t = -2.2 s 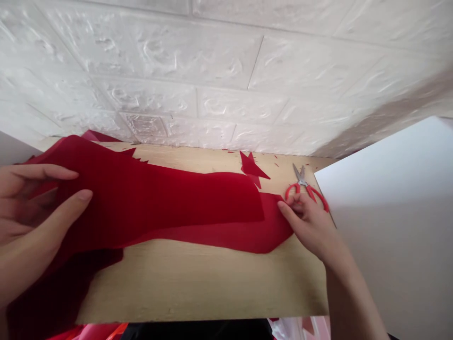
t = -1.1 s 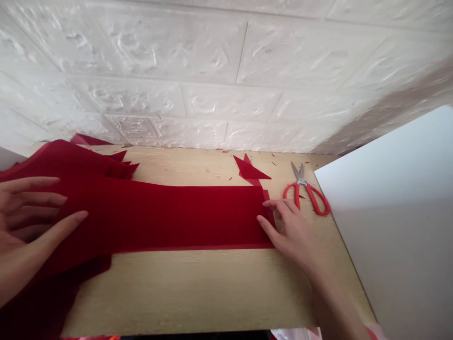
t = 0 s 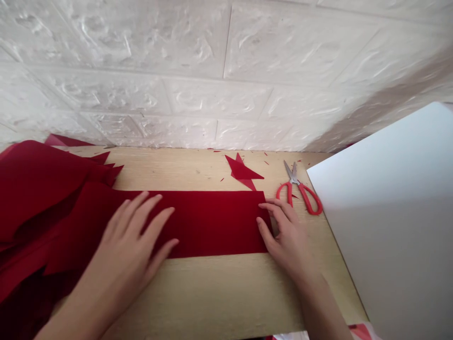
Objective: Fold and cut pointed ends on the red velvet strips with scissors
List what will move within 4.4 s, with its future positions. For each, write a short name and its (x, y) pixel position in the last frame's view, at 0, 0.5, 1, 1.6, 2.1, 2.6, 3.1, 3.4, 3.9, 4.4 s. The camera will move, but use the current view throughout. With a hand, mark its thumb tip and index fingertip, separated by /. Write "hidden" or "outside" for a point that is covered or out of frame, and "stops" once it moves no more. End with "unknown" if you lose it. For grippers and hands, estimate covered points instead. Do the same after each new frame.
long red velvet strip: (176, 224) (177, 223) (177, 224) (178, 224) (175, 224) (174, 224) (194, 225) (219, 220) (204, 220) (202, 220)
left hand: (168, 234)/(169, 208) (181, 242)/(184, 213) (177, 240)/(182, 213) (177, 240)/(183, 212) (178, 240)/(182, 212) (182, 239)/(182, 211) (200, 246)/(200, 215) (204, 237)/(198, 205) (160, 228)/(149, 197) (161, 224)/(124, 197)
right hand: (260, 217)/(258, 207) (258, 217)/(257, 207) (257, 219)/(255, 210) (257, 218)/(255, 208) (245, 209)/(241, 201) (233, 199)/(238, 199) (256, 195)/(256, 197) (275, 193)/(277, 195) (262, 196)/(266, 200) (262, 198)/(266, 194)

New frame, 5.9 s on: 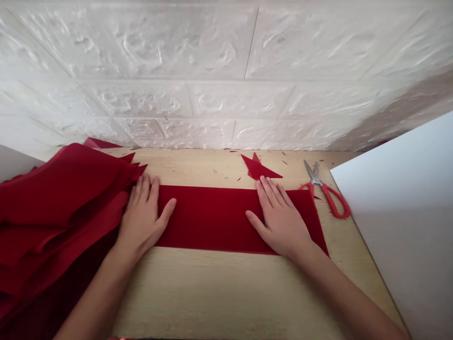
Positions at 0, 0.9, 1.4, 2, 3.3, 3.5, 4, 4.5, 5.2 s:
long red velvet strip: (223, 218) (218, 220) (218, 218) (220, 224) (216, 217) (215, 219) (212, 219) (214, 218) (222, 217)
left hand: (169, 200)/(154, 178) (176, 209)/(154, 179) (175, 209)/(155, 179) (184, 224)/(189, 203) (213, 247)/(217, 245) (215, 246)/(217, 245) (214, 247)/(216, 246) (218, 249)/(220, 248) (292, 206)/(294, 195)
right hand: (245, 210)/(255, 181) (247, 214)/(253, 183) (251, 217)/(252, 189) (242, 257)/(240, 244) (237, 248)/(233, 243) (241, 255)/(236, 245) (305, 245)/(297, 238) (315, 222)/(310, 224) (320, 220)/(316, 226)

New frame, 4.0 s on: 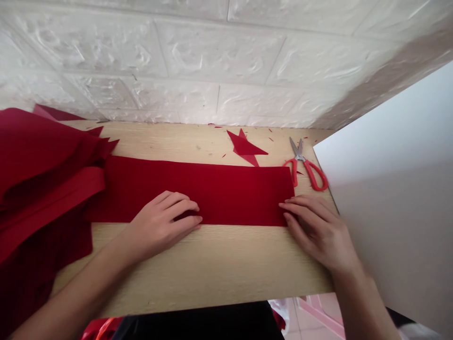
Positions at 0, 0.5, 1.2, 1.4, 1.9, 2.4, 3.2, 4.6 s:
long red velvet strip: (195, 193) (196, 191) (204, 189) (208, 191) (211, 189) (210, 190) (205, 190) (199, 189)
red-handled scissors: (302, 163) (302, 163) (302, 163) (302, 163) (302, 163) (302, 163) (302, 163) (298, 153)
left hand: (196, 220)/(200, 219) (200, 221)/(203, 221) (278, 174)/(279, 165) (301, 159)/(294, 166) (300, 161)/(294, 171) (298, 161)/(292, 171) (293, 160)/(291, 166) (288, 164)/(285, 170)
right hand: (287, 213)/(280, 207) (299, 191)/(293, 195) (303, 188)/(299, 195) (306, 188)/(302, 193) (305, 188)/(301, 193) (302, 188)/(298, 192) (304, 206)/(299, 213) (318, 169)/(312, 171)

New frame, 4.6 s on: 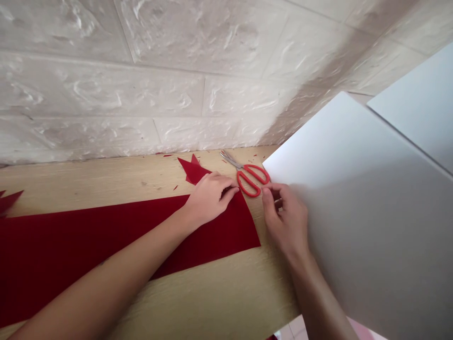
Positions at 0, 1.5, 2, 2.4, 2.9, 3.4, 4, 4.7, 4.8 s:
long red velvet strip: (142, 238) (139, 243) (134, 244) (143, 236) (155, 233) (149, 235) (151, 234) (112, 262) (130, 250)
left hand: (237, 188)/(237, 194) (225, 239)/(220, 202) (225, 242)/(218, 202) (221, 243)/(213, 200) (44, 220)/(25, 196) (62, 223)/(21, 198) (56, 222)/(17, 199) (33, 286)/(56, 274) (98, 296)/(103, 286)
right hand: (261, 192)/(258, 192) (248, 198)/(243, 200) (212, 203)/(211, 179) (203, 207)/(202, 175) (200, 206)/(202, 179) (199, 208)/(202, 180) (210, 200)/(207, 176) (183, 245)/(177, 234) (165, 269)/(165, 262)

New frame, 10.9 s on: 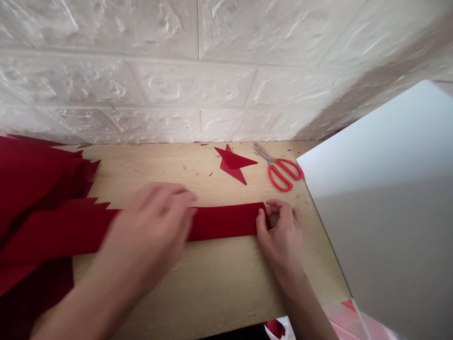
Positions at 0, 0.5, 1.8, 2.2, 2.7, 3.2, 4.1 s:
long red velvet strip: (166, 227) (182, 223) (192, 218) (190, 219) (187, 220) (186, 221) (184, 223)
left hand: (205, 209)/(211, 202) (256, 209)/(257, 201) (259, 205)/(257, 208) (259, 205)/(257, 206) (255, 204)/(257, 204) (252, 203)/(255, 202) (244, 198)/(241, 201)
right hand: (262, 210)/(266, 204) (267, 209)/(270, 204) (266, 208)/(274, 202) (267, 205)/(275, 202) (265, 203)/(272, 197) (266, 202)/(273, 197) (266, 203)/(265, 205)

